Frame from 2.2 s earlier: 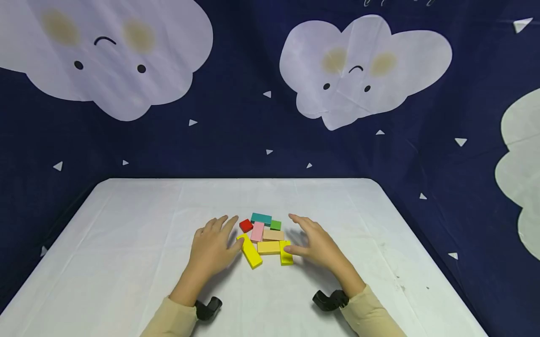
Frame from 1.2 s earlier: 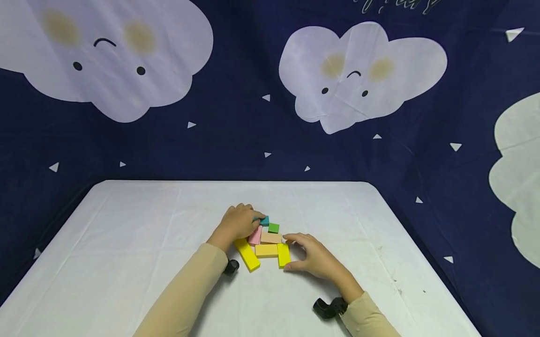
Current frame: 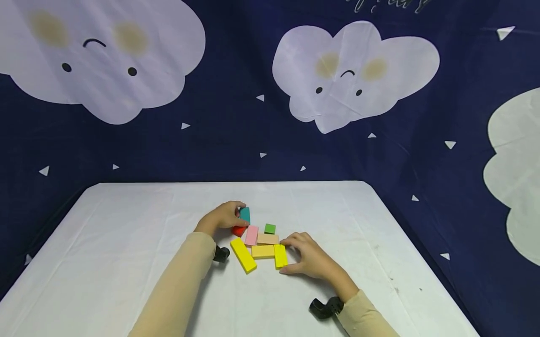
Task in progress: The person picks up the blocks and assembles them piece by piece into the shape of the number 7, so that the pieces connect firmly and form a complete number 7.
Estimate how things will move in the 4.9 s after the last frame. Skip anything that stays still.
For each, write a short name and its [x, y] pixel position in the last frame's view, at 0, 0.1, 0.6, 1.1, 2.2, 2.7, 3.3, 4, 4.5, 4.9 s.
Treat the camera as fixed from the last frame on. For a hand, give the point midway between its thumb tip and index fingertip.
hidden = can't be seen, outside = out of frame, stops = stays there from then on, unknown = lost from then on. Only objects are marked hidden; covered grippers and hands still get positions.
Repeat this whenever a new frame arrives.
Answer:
teal rectangular block: [245, 215] [245, 214] [242, 208] [215, 223] [198, 260] [198, 260] [197, 260] [197, 261] [216, 247] [254, 238]
short yellow block: [280, 256] [281, 257] [281, 256] [290, 258] [297, 280] [295, 282] stops
left hand: [248, 215] [248, 215] [245, 210] [218, 223] [201, 260] [201, 261] [201, 261] [201, 261] [219, 248] [258, 240]
right hand: [280, 258] [280, 258] [282, 258] [290, 260] [296, 287] [294, 288] [294, 293] stops

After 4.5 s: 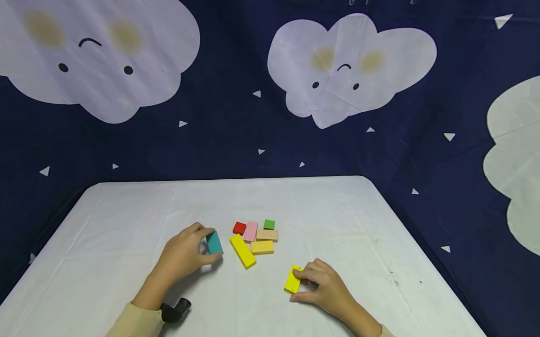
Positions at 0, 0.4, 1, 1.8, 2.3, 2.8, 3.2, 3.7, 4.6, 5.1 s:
teal rectangular block: [214, 243] [253, 234] [293, 240] [300, 247] [301, 252] stops
left hand: [218, 245] [257, 236] [298, 241] [303, 245] [303, 251] [302, 256] [303, 256] [303, 256] [302, 256] [298, 249]
right hand: [293, 288] [292, 288] [293, 290] [292, 290] [292, 289] [292, 289] [291, 288] [292, 287] [292, 286] [297, 274]

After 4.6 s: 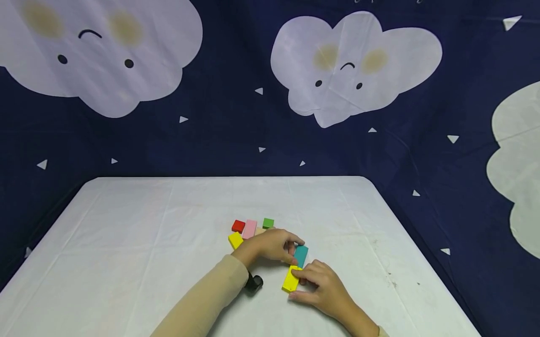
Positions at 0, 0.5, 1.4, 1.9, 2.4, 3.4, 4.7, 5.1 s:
pink rectangular block: [250, 229] [250, 229] [250, 229] [250, 229] [250, 230] [270, 215] [308, 233] [309, 237]
left hand: [301, 255] [297, 248] [256, 221] [250, 226] [253, 231] [274, 216] [312, 234] [312, 238]
right hand: [291, 285] [296, 274] stops

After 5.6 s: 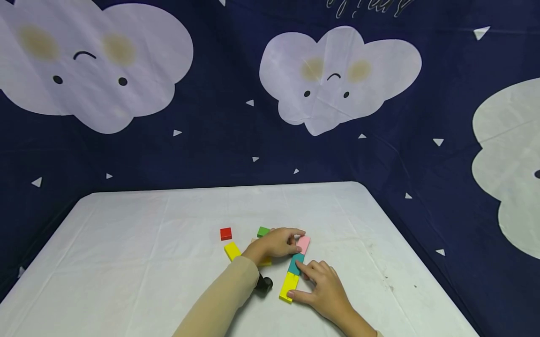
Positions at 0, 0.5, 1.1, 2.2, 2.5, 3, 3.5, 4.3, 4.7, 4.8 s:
long yellow block: [234, 253] [234, 253] [234, 253] [234, 253] [234, 253] [234, 253] [234, 253] [237, 258] [252, 239] [263, 232]
left hand: [304, 243] [304, 243] [305, 243] [250, 227] [226, 230] [223, 239] [235, 256] [240, 259] [253, 242] [263, 234]
right hand: [292, 279] [292, 279] [292, 279] [296, 266] stops

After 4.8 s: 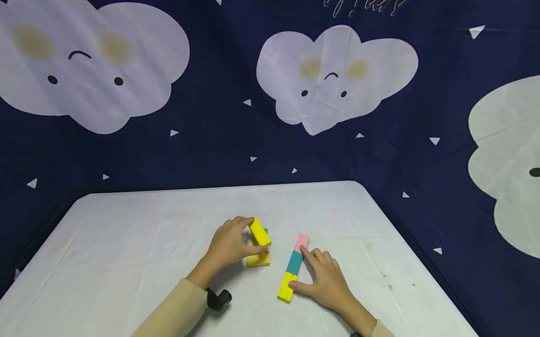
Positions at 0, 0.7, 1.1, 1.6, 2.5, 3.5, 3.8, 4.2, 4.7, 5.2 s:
long yellow block: [260, 232] [288, 221] [291, 222] [294, 218] [307, 224] [304, 224] [302, 224] stops
left hand: [261, 234] [290, 223] [294, 224] [299, 224] [309, 229] [304, 229] [302, 230] [287, 228] [281, 241] [284, 289]
right hand: [295, 266] [295, 266] [294, 266] [294, 266] [294, 266] [294, 263] [294, 259] [293, 261] [294, 258] [302, 232]

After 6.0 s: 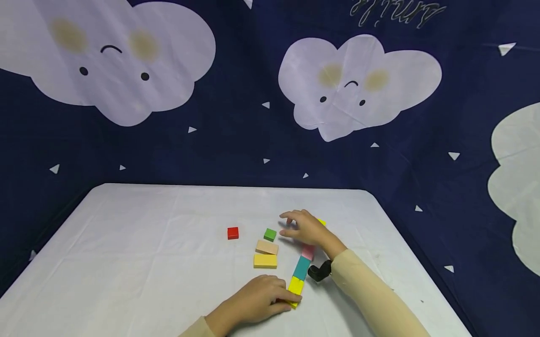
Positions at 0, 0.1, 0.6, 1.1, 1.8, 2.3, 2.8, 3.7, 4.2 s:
small green block: [270, 235] [270, 235] [269, 233] [271, 229] [303, 212] [317, 211] [324, 214] stops
right hand: [281, 226] [278, 228] [270, 232] [271, 232] [304, 212] [318, 211] [326, 214] [325, 219] [325, 220]

